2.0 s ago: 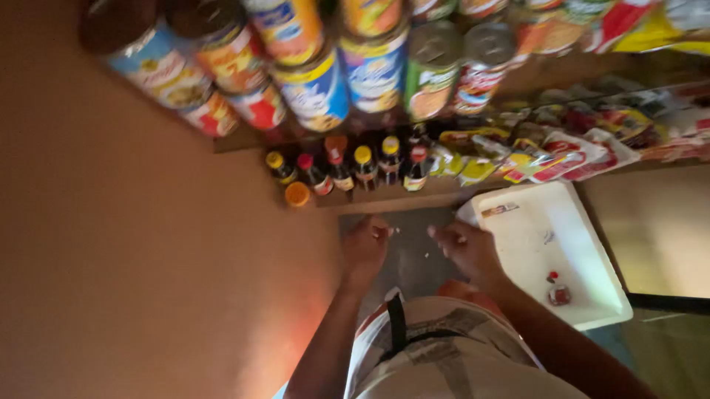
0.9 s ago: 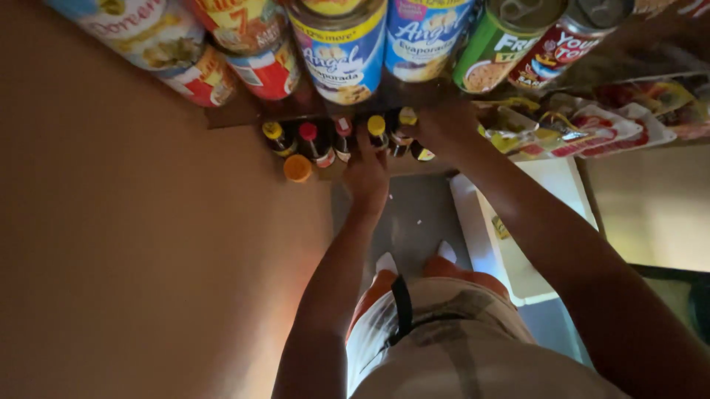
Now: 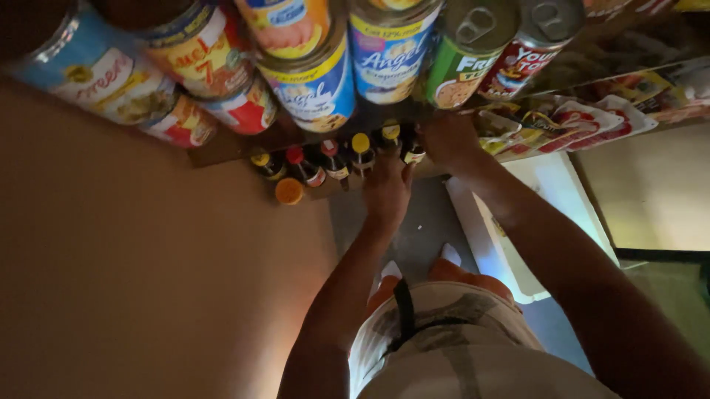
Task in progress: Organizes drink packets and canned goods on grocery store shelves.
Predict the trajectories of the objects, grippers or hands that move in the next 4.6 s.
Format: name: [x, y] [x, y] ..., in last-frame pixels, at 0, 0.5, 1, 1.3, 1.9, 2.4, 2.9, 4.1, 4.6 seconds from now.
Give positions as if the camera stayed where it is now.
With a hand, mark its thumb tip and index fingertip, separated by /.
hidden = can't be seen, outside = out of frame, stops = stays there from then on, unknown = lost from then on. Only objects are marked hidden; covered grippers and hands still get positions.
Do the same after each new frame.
left hand: [412, 163]/[392, 149] [431, 171]/[421, 159] [438, 170]/[434, 157] [432, 172]/[424, 162] [441, 170]/[435, 150] [439, 172]/[440, 148] [438, 175]/[431, 174] [468, 209]/[458, 208] [471, 270]/[462, 272]
right hand: [416, 131]/[431, 133] [499, 141]/[499, 134] [490, 142]/[497, 138] [495, 151]/[492, 141] [473, 148]/[484, 141] [498, 140]/[499, 135] [491, 156]/[497, 131] [592, 218]/[594, 219] [516, 339]/[523, 334]

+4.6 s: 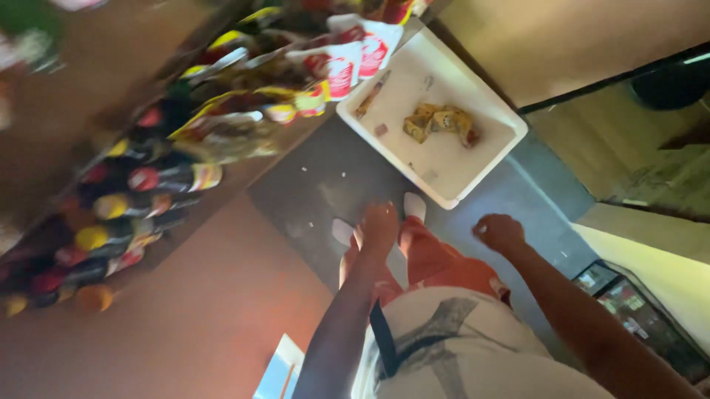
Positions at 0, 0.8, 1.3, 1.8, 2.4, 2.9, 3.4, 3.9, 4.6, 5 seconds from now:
strip of yellow Tang drink sachets: [438, 122] [438, 122] [437, 121] [448, 128] [464, 133] [430, 177] [363, 201] [296, 210] [289, 203] [301, 172]
left hand: [391, 204]/[388, 209] [399, 203]/[389, 188] [408, 203]/[404, 193] [429, 175]/[424, 181] [511, 140]/[490, 114] [468, 223]/[443, 209] outside/[232, 340] outside/[124, 387] outside/[134, 388] outside/[289, 373]
right hand: [474, 230]/[480, 221] [426, 141]/[424, 140] [429, 142]/[428, 141] [484, 121]/[481, 115] [562, 131]/[555, 91] [547, 153]/[504, 78] [303, 340]/[259, 241] [198, 307]/[192, 274] outside/[72, 355] outside

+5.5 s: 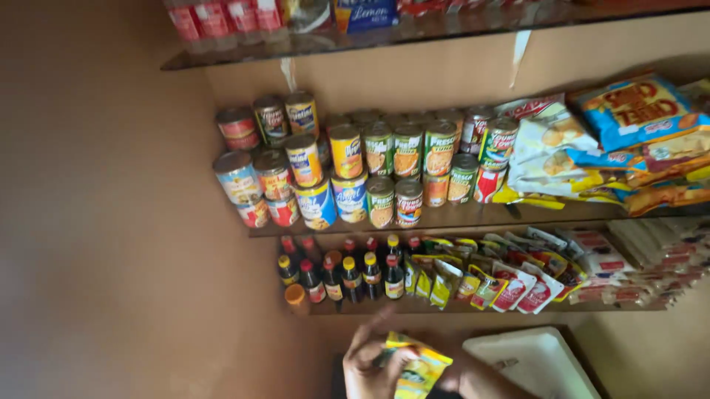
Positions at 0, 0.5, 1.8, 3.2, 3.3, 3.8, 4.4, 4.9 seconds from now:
strip of yellow Tang drink sachets: [415, 368] [395, 320] [452, 287] [442, 316] [442, 314] [451, 316] [446, 336] [444, 345]
left hand: [417, 352]/[407, 342] [385, 275]/[376, 275] [445, 354]/[440, 341] [451, 347]/[453, 332] [453, 348]/[454, 343] [453, 344]/[441, 333] [441, 332]/[436, 330] [437, 340]/[431, 338]
right hand: [412, 329]/[399, 335] [393, 311]/[391, 283] [460, 273]/[453, 259] [445, 292]/[443, 282] [449, 290]/[446, 282] [454, 273]/[452, 274] [445, 291]/[446, 278] [439, 292]/[448, 289]

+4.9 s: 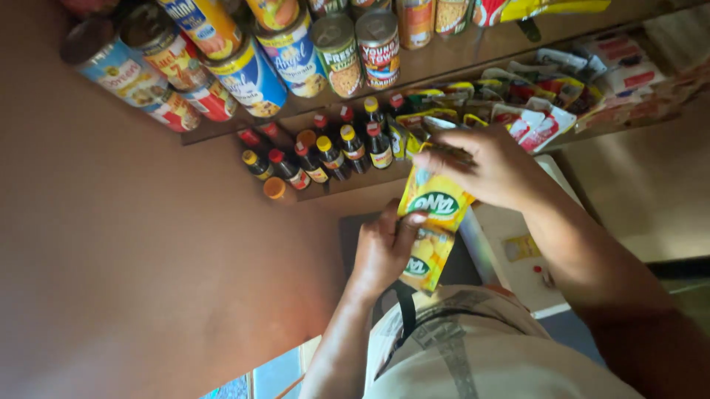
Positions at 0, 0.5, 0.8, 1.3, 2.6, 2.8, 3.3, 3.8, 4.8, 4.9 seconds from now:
strip of yellow Tang drink sachets: [430, 219] [432, 212] [394, 185] [399, 202] [390, 192] [391, 200] [388, 195] [380, 185] [426, 175] [427, 174]
left hand: [422, 215]/[415, 213] [424, 218]/[421, 210] [385, 189]/[391, 202] [377, 183]/[392, 184] [393, 192]/[392, 182] [390, 195]/[390, 177] [369, 184]/[376, 171] [362, 173]/[367, 174] [425, 211]/[393, 186] [449, 234]/[428, 205]
right hand: [423, 161]/[435, 155] [419, 134]/[452, 144] [449, 161]/[447, 159] [426, 241]/[431, 228] [404, 198]/[400, 182] [400, 204]/[403, 186] [404, 215]/[411, 206] [409, 238]/[414, 205] [453, 168]/[450, 166] [453, 161]/[449, 157]

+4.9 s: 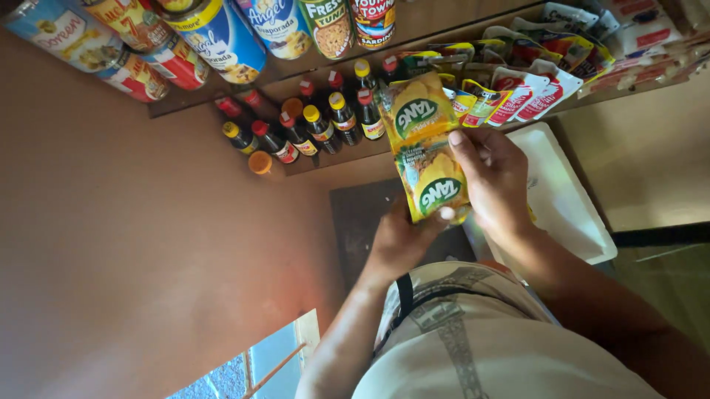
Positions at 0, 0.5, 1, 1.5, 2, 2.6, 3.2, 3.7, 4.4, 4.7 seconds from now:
strip of yellow Tang drink sachets: [428, 150] [429, 183] [415, 194] [404, 191] [373, 188] [379, 186] [417, 194] [428, 176] [438, 209] [436, 243]
left hand: [450, 214]/[428, 183] [430, 223]/[416, 172] [418, 203]/[393, 177] [396, 180]/[395, 167] [340, 176]/[359, 167] [340, 169]/[365, 162] [416, 183]/[413, 172] [421, 195]/[413, 183] [440, 221]/[416, 188] [448, 239]/[423, 194]
right hand: [458, 136]/[454, 131] [441, 146]/[436, 145] [430, 163]/[425, 180] [407, 193]/[407, 178] [406, 250]/[403, 196] [432, 227]/[429, 203] [416, 231]/[414, 206] [428, 218]/[432, 187] [471, 178]/[540, 110] [453, 251]/[420, 178]

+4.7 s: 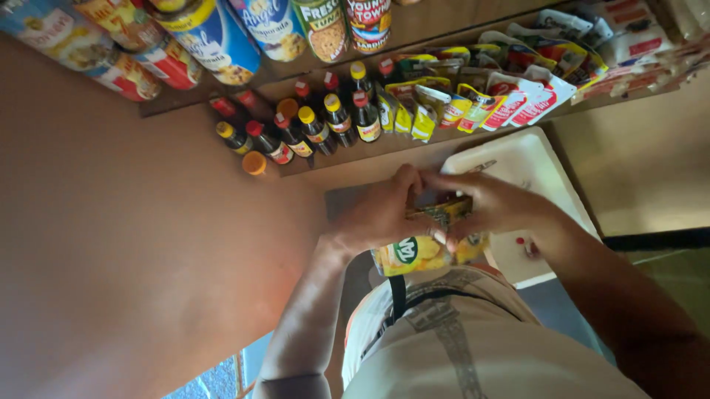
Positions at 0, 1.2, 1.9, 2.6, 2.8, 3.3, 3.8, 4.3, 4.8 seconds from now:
strip of yellow Tang drink sachets: [427, 238] [420, 183] [398, 216] [416, 195] [414, 187] [426, 188] [430, 189] [393, 177] [373, 172]
left hand: [439, 234]/[415, 189] [428, 197]/[416, 172] [369, 173]/[399, 160] [372, 154]/[397, 152] [375, 159]/[382, 147] [426, 186]/[384, 150] [434, 189]/[399, 161] [360, 151]/[378, 160] [327, 147]/[353, 141]
right hand: [444, 246]/[413, 173] [442, 185]/[450, 154] [442, 176]/[440, 153] [438, 159]/[442, 138] [453, 178]/[447, 162] [437, 195]/[435, 189] [434, 157]/[450, 148] [402, 192]/[416, 169] [395, 219]/[417, 176]

